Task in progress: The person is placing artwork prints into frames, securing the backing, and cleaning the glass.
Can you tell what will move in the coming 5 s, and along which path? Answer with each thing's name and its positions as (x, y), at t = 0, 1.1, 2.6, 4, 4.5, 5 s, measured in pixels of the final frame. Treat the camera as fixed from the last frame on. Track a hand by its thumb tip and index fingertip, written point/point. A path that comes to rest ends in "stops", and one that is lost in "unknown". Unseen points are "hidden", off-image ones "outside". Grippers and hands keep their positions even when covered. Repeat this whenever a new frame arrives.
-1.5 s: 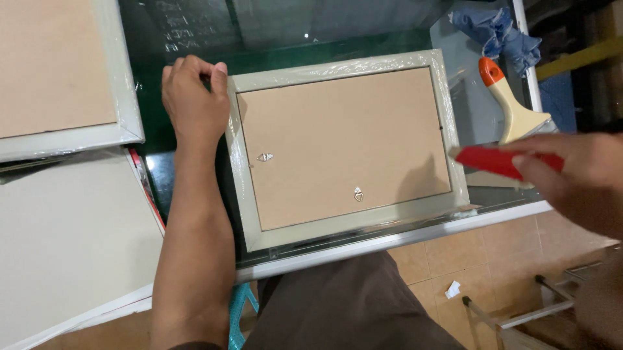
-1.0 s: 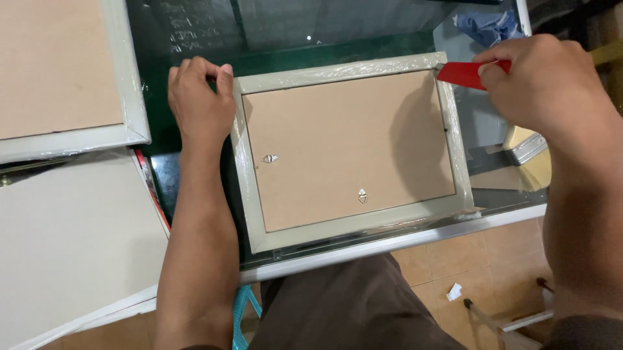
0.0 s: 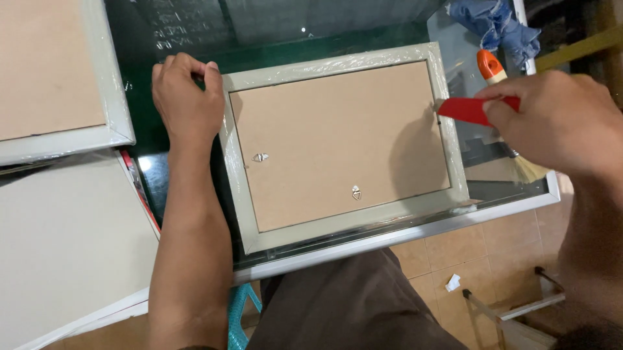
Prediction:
red utility knife: (482, 110) (274, 93) (282, 106) (319, 218) (434, 194) (487, 180)
right hand: (499, 104)/(482, 98) (267, 95)/(258, 93) (296, 97)/(285, 97) (350, 219)/(320, 212) (480, 192)/(441, 186) (530, 174)/(494, 170)

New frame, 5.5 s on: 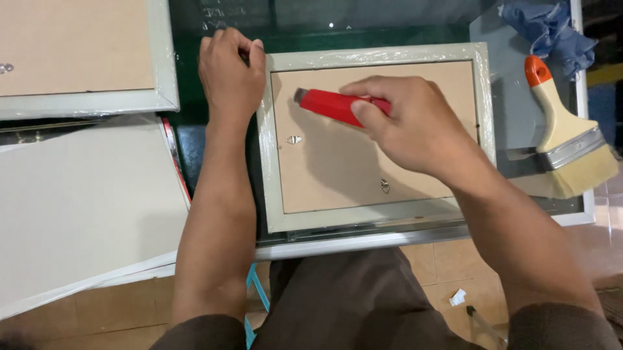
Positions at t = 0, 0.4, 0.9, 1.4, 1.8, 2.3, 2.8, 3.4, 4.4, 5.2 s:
red utility knife: (341, 107) (312, 82) (324, 175) (338, 203) (411, 197) (517, 188) (530, 88) (498, 72) (511, 84) (511, 84)
left hand: (255, 42)/(248, 56) (254, 39)/(248, 54) (253, 40)/(247, 53) (254, 39)/(248, 53) (256, 39)/(250, 53) (259, 39)/(254, 53) (258, 38)/(251, 51) (257, 35)/(249, 49) (317, 71)/(314, 66) (302, 59)/(305, 58)
right hand: (364, 103)/(348, 93) (329, 76)/(315, 72) (340, 172)/(322, 164) (368, 208)/(340, 194) (450, 202)/(423, 188) (558, 188)/(527, 177) (552, 107)/(541, 81) (497, 98)/(489, 85) (440, 63)/(442, 60) (484, 52)/(481, 49)

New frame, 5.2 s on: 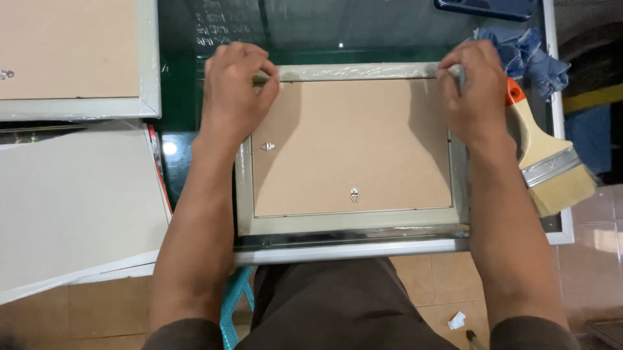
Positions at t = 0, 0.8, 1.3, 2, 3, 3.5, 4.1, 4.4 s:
left hand: (269, 78)/(271, 78) (252, 146)/(242, 151) (248, 158)/(242, 162) (290, 215)/(290, 215) (280, 221)/(277, 224) (265, 204)/(266, 204) (243, 156)/(237, 157) (241, 157)/(237, 159)
right hand: (447, 72)/(443, 70) (456, 144)/(458, 139) (458, 143)/(459, 140) (414, 204)/(415, 204) (415, 209)/(416, 213) (424, 195)/(421, 195) (448, 138)/(454, 145) (450, 140)/(454, 145)

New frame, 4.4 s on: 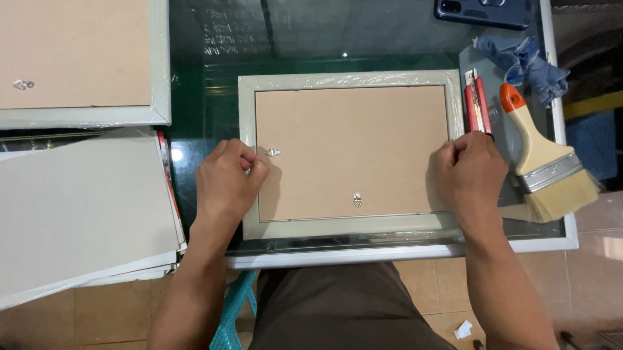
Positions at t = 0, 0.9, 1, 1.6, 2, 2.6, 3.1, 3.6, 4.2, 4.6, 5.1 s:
brown backing board with metal hangers: (353, 153) (353, 153) (353, 153) (353, 153) (353, 153) (365, 149) (364, 148) (361, 148) (370, 152) (387, 151) (349, 91)
left hand: (254, 162)/(250, 164) (297, 80)/(302, 80) (297, 83)/(299, 81) (259, 127)/(266, 133) (269, 148)/(268, 156) (268, 140)/(274, 151) (253, 141)/(266, 144) (269, 145)/(255, 143) (272, 142)/(270, 148) (298, 123)/(277, 96) (235, 113)/(228, 84)
right hand: (454, 147)/(459, 152) (415, 83)/(415, 74) (415, 82)/(414, 77) (417, 80)/(414, 78) (417, 80)/(414, 80) (417, 82)/(417, 80) (416, 82)/(416, 81) (419, 80)/(417, 79) (422, 74)/(421, 79) (449, 65)/(448, 60) (478, 80)/(466, 64)

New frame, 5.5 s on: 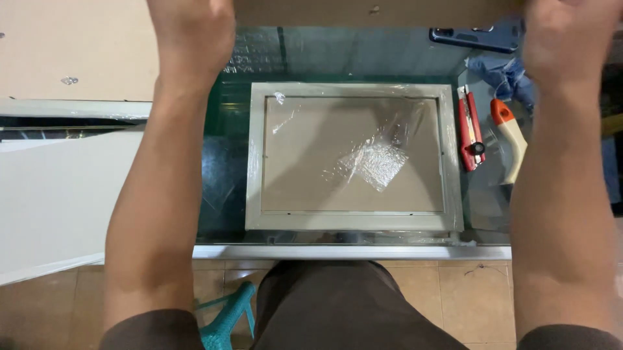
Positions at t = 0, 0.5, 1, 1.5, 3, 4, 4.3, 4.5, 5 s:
brown backing board with metal hangers: (380, 10) outside (348, 24) (346, 31) stops
clear plastic film: (352, 154) (352, 154) (352, 154) (352, 154) (352, 154) (356, 40) (346, 47) stops
left hand: outside/(206, 4) (276, 23)/(268, 1) (281, 51)/(275, 35) (276, 166)/(275, 155) (295, 123)/(274, 84) (351, 62)/(330, 20) (294, 138)/(247, 72) (287, 149)/(237, 84) (291, 145)/(241, 89)
right hand: (495, 3)/outside (425, 35)/(447, 13) (412, 50)/(414, 42) (414, 178)/(415, 161) (452, 105)/(446, 93) (459, 100)/(452, 92) (492, 92)/(458, 92) (484, 96)/(445, 99) (442, 122)/(437, 111)

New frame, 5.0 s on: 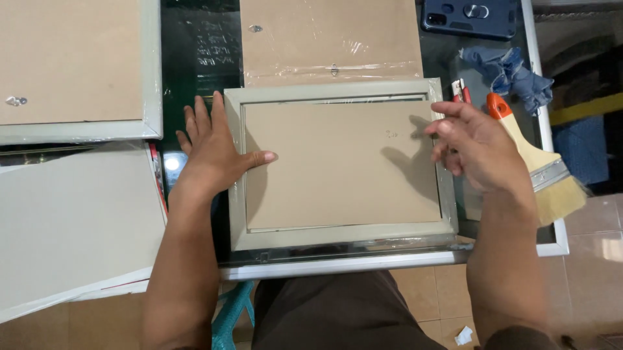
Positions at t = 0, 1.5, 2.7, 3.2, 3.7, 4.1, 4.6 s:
left hand: (276, 154)/(214, 94) (247, 130)/(226, 100) (244, 120)/(225, 90) (241, 119)/(226, 93) (243, 118)/(226, 92) (226, 91)/(233, 98) (229, 91)/(232, 92)

